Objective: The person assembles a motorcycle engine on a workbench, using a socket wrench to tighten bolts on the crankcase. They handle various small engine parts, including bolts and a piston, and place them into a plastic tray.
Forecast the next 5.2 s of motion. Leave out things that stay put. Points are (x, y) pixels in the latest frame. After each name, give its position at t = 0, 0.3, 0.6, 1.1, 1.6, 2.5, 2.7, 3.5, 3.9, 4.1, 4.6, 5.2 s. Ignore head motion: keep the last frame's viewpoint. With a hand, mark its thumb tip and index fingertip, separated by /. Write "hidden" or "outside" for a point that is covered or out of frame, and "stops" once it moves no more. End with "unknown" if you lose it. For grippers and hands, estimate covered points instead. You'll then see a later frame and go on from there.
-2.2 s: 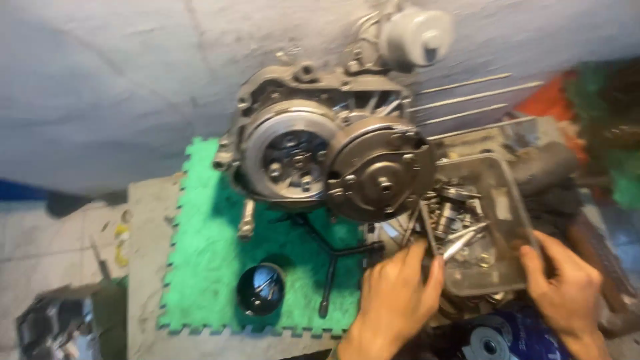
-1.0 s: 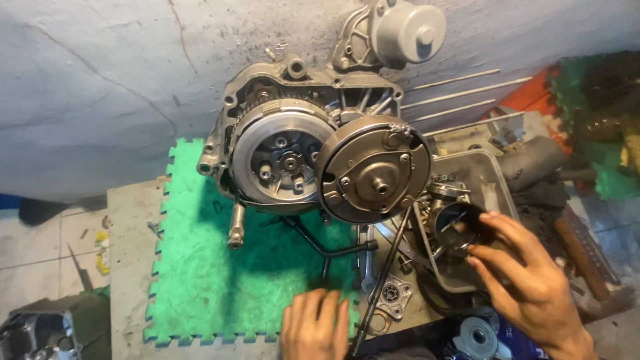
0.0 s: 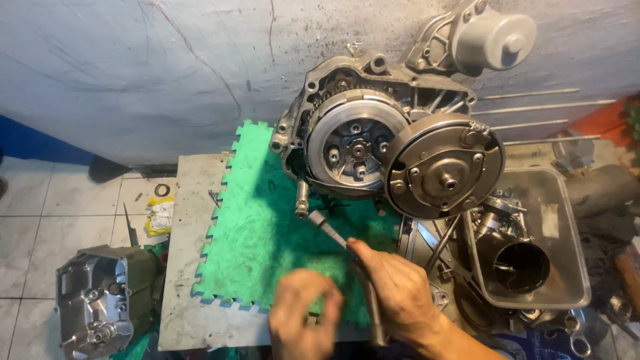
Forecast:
Y-shaped socket wrench: (362, 264) (370, 254) (367, 291) (354, 311) (353, 262) (340, 236) (328, 236) (337, 232) (344, 238) (342, 246) (341, 242) (337, 251)
left hand: (349, 309)/(341, 304) (322, 235)/(320, 216) (310, 268)/(314, 260) (324, 349)/(318, 333) (331, 213)/(335, 209) (341, 214)/(333, 203) (342, 210)/(334, 209) (342, 221)/(336, 207) (346, 225)/(330, 208) (360, 233)/(343, 216) (342, 218)/(328, 207) (339, 216)/(321, 207)
right hand: (355, 270)/(354, 240) (364, 271)/(359, 248) (381, 302)/(359, 278) (356, 300)/(345, 313) (353, 244)/(352, 271) (346, 258)/(360, 247) (351, 264)/(340, 228) (349, 250)/(342, 218) (368, 233)/(341, 217) (365, 243)/(343, 214) (345, 242)/(327, 239) (338, 235)/(335, 226)

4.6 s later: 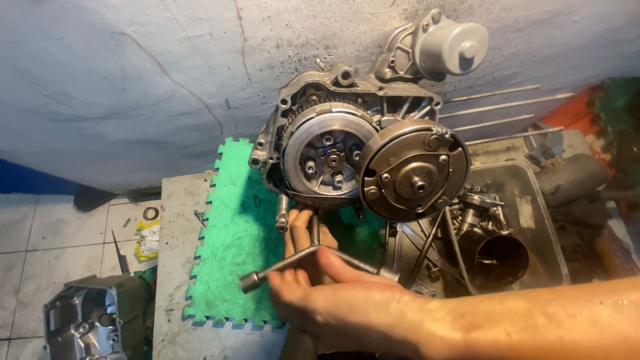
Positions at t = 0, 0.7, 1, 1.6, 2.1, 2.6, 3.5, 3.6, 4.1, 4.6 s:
left hand: (322, 224)/(307, 214) (319, 221)/(301, 215) (316, 225)/(298, 217) (320, 239)/(307, 224) (314, 238)/(300, 219) (330, 225)/(306, 210) (311, 260)/(302, 233) (309, 246)/(300, 225) (306, 244)/(300, 223) (314, 240)/(299, 221)
right hand: (317, 247)/(299, 246) (308, 240)/(304, 233) (322, 239)/(300, 229) (316, 243)/(310, 240) (315, 243)/(304, 239) (316, 252)/(311, 255) (319, 241)/(310, 244) (333, 239)/(312, 245) (315, 238)/(300, 239) (317, 239)/(303, 234)

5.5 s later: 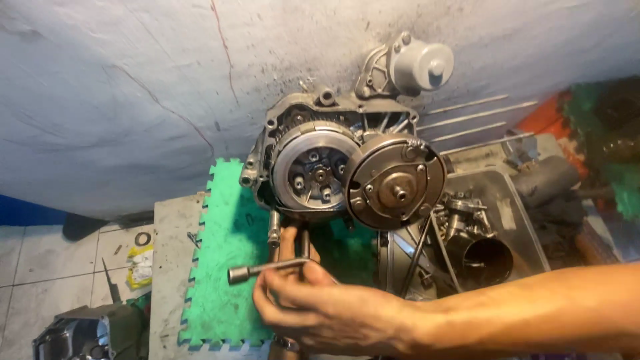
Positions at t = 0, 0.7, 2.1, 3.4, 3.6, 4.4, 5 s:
left hand: (308, 249)/(293, 231) (294, 253)/(280, 232) (309, 237)/(307, 231) (302, 250)/(294, 239) (303, 254)/(289, 237) (310, 243)/(296, 234) (295, 243)/(285, 232)
right hand: (297, 273)/(286, 263) (293, 257)/(296, 227) (300, 266)/(298, 241) (307, 263)/(301, 252) (296, 263)/(298, 263) (297, 258)/(302, 250) (311, 261)/(290, 235)

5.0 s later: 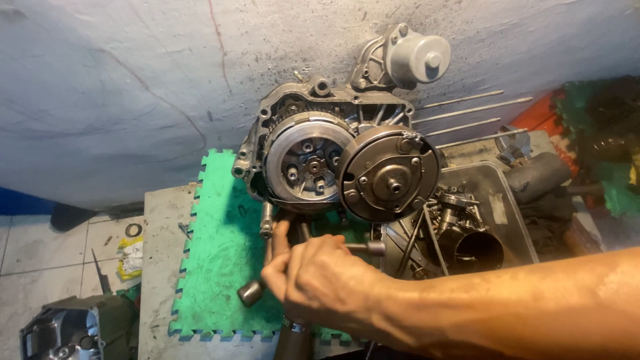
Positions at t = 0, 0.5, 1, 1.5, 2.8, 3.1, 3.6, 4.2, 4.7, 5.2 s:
Y-shaped socket wrench: (307, 250) (297, 251) (292, 248) (306, 252) (303, 248) (302, 248) (305, 248) (304, 250) (299, 245) (300, 251)
left hand: (295, 241)/(284, 230) (300, 246)/(289, 231) (307, 251)/(308, 247) (292, 252)/(292, 227) (298, 251)/(292, 243) (366, 197)/(358, 188) (308, 244)/(298, 233) (314, 238)/(300, 230) (309, 243)/(289, 228) (295, 248)/(283, 238)
right hand: (311, 258)/(290, 231) (309, 242)/(298, 242) (301, 263)/(295, 243) (313, 233)/(296, 233) (306, 252)/(290, 243) (308, 237)/(299, 248) (305, 263)/(301, 255) (311, 247)/(297, 230) (308, 239)/(297, 243) (311, 250)/(308, 251)

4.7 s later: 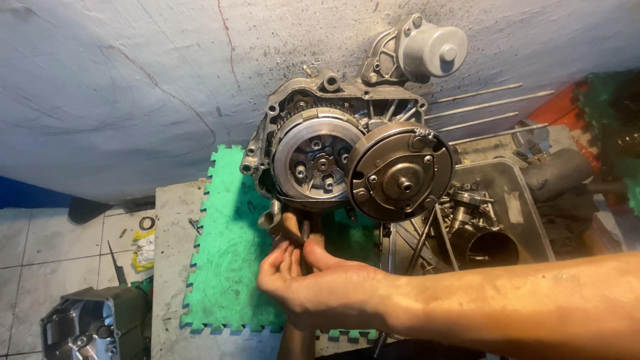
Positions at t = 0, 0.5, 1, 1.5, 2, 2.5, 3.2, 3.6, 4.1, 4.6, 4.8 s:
Y-shaped socket wrench: (305, 243) (306, 249) (309, 247) (305, 245) (306, 246) (306, 241) (307, 249) (316, 253) (350, 308) (352, 267) (347, 264)
left hand: (315, 241)/(295, 225) (301, 245)/(289, 235) (303, 253)/(309, 244) (311, 247)/(310, 235) (312, 246)/(297, 227) (301, 238)/(293, 229) (307, 240)/(297, 229) (313, 240)/(295, 225) (308, 229)/(295, 218) (300, 212)/(287, 202) (300, 221)/(287, 213)
right hand: (313, 238)/(302, 242) (317, 249)/(314, 250) (311, 258)/(299, 251) (328, 236)/(318, 238) (325, 238)/(307, 240) (317, 242)/(303, 233) (320, 256)/(312, 261) (327, 243)/(314, 231) (378, 305)/(355, 286) (381, 283)/(364, 267) (374, 277)/(352, 261)

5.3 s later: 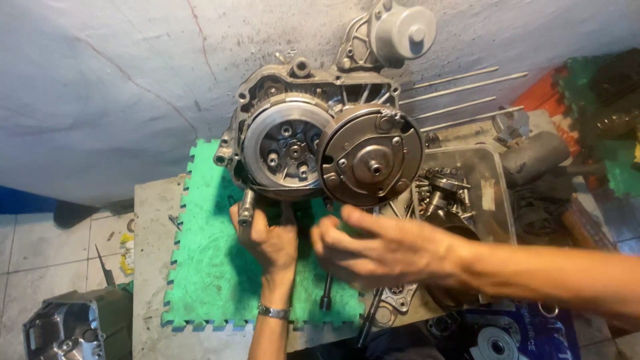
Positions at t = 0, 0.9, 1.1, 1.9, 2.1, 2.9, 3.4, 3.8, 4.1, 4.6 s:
small black round cup: (455, 232) (455, 232) (455, 232) (455, 232) (455, 232) (464, 217) (322, 280) (373, 244) (363, 256) (331, 251)
left hand: (287, 194)/(270, 194) (289, 195)/(279, 195) (290, 194)/(271, 190) (286, 219)/(273, 227) (276, 218)/(266, 223) (398, 242)/(392, 230) (311, 287)/(300, 258) (364, 252)/(345, 222) (354, 259)/(338, 230) (327, 260)/(311, 233)
right hand: (360, 252)/(335, 239) (355, 204)/(325, 185) (356, 193)/(328, 181) (496, 204)/(510, 180) (493, 179)/(498, 154) (490, 217)/(494, 204) (446, 248)/(446, 247) (494, 196)/(500, 186) (495, 191)/(501, 180) (414, 248)/(434, 211)

